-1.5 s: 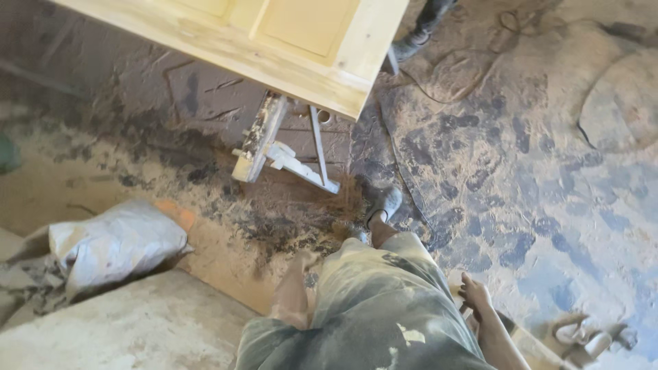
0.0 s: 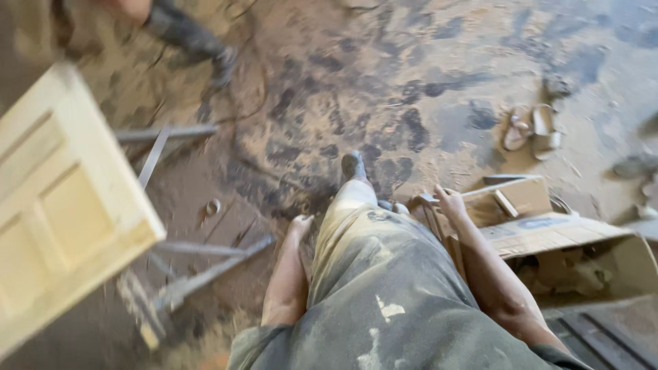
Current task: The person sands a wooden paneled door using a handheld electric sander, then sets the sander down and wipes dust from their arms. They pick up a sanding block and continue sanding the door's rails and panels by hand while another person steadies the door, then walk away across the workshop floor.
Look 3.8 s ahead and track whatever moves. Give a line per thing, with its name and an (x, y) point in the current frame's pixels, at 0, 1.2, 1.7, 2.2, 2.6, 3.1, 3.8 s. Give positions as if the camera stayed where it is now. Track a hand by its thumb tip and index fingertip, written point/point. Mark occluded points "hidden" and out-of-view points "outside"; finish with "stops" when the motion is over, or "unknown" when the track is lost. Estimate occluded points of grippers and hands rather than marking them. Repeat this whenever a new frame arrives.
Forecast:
left hand: (323, 206)/(316, 213) outside outside outside outside outside (588, 41)/(580, 43)
right hand: (430, 174)/(425, 183) outside (585, 92)/(592, 103) outside (415, 59)/(395, 70) (508, 150)/(491, 161) (557, 244)/(553, 242)

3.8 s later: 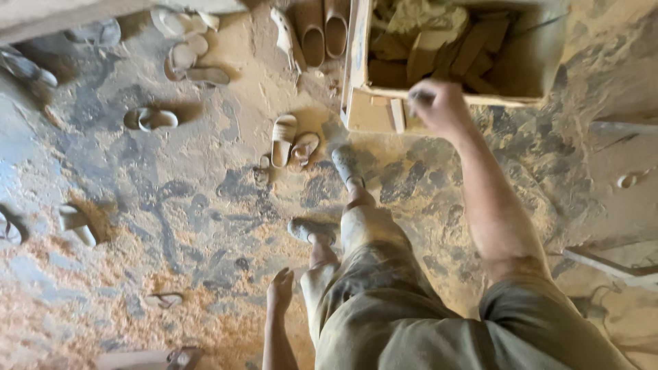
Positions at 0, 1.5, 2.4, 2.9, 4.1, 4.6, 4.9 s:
folded brown sandpaper: (422, 98) (80, 352) outside outside outside outside outside
left hand: (294, 263)/(289, 257) (79, 366)/(71, 354) outside outside outside outside outside
right hand: (406, 95)/(403, 95) (102, 342)/(96, 345) outside outside outside outside outside

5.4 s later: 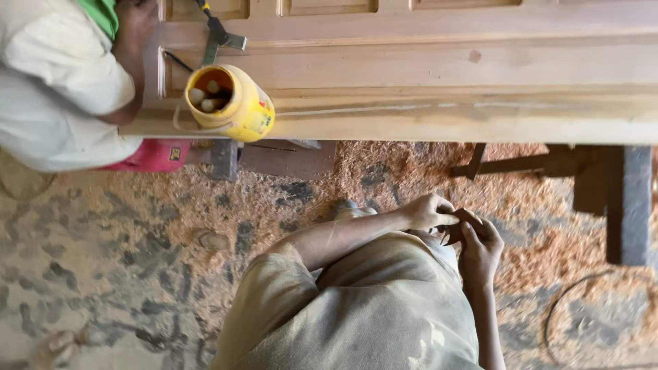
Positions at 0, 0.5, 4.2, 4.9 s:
folded brown sandpaper: (456, 226) (531, 174) (399, 106) (408, 109)
left hand: (455, 223)/(454, 224) (525, 177)/(525, 175) (352, 113)/(330, 117) (351, 109)/(326, 106)
right hand: (466, 224)/(463, 213) (542, 171)/(533, 166) (403, 106)/(398, 101) (407, 112)/(399, 106)

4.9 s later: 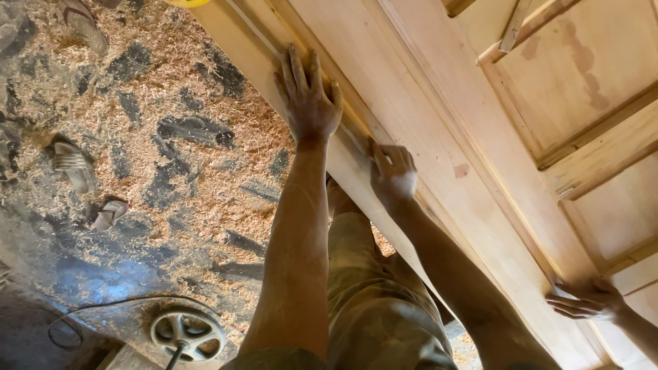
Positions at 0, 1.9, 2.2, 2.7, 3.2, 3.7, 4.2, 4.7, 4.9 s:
folded brown sandpaper: (374, 151) outside (412, 21) (441, 59) (442, 53) stops
right hand: (372, 151)/(370, 140) outside (402, 27)/(415, 2) (431, 58)/(452, 45) stops

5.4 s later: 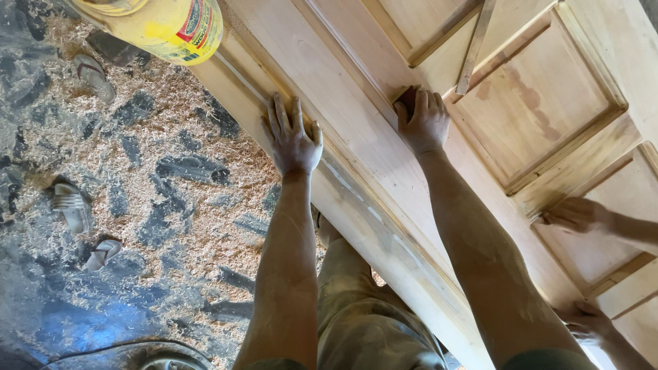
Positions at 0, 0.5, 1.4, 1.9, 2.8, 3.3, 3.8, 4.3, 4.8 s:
right hand: (398, 105)/(416, 91) (397, 103)/(416, 89) (397, 103)/(416, 90) (397, 104)/(415, 90) (399, 101)/(416, 90) (397, 101)/(414, 90) (396, 102)/(414, 90) (396, 107)/(413, 96) (400, 132)/(414, 119)

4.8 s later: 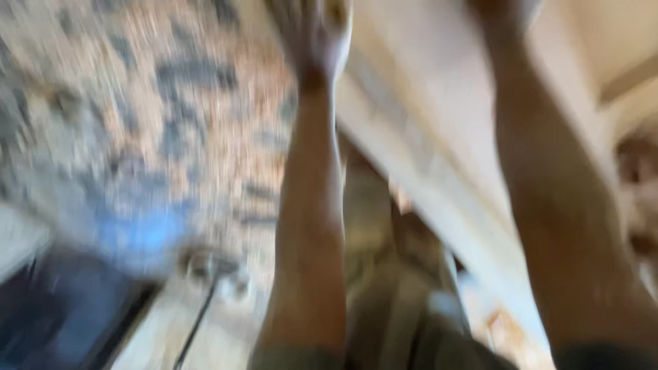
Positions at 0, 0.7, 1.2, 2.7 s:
folded brown sandpaper: outside outside hidden (383, 92)
left hand: (344, 2)/outside outside unknown

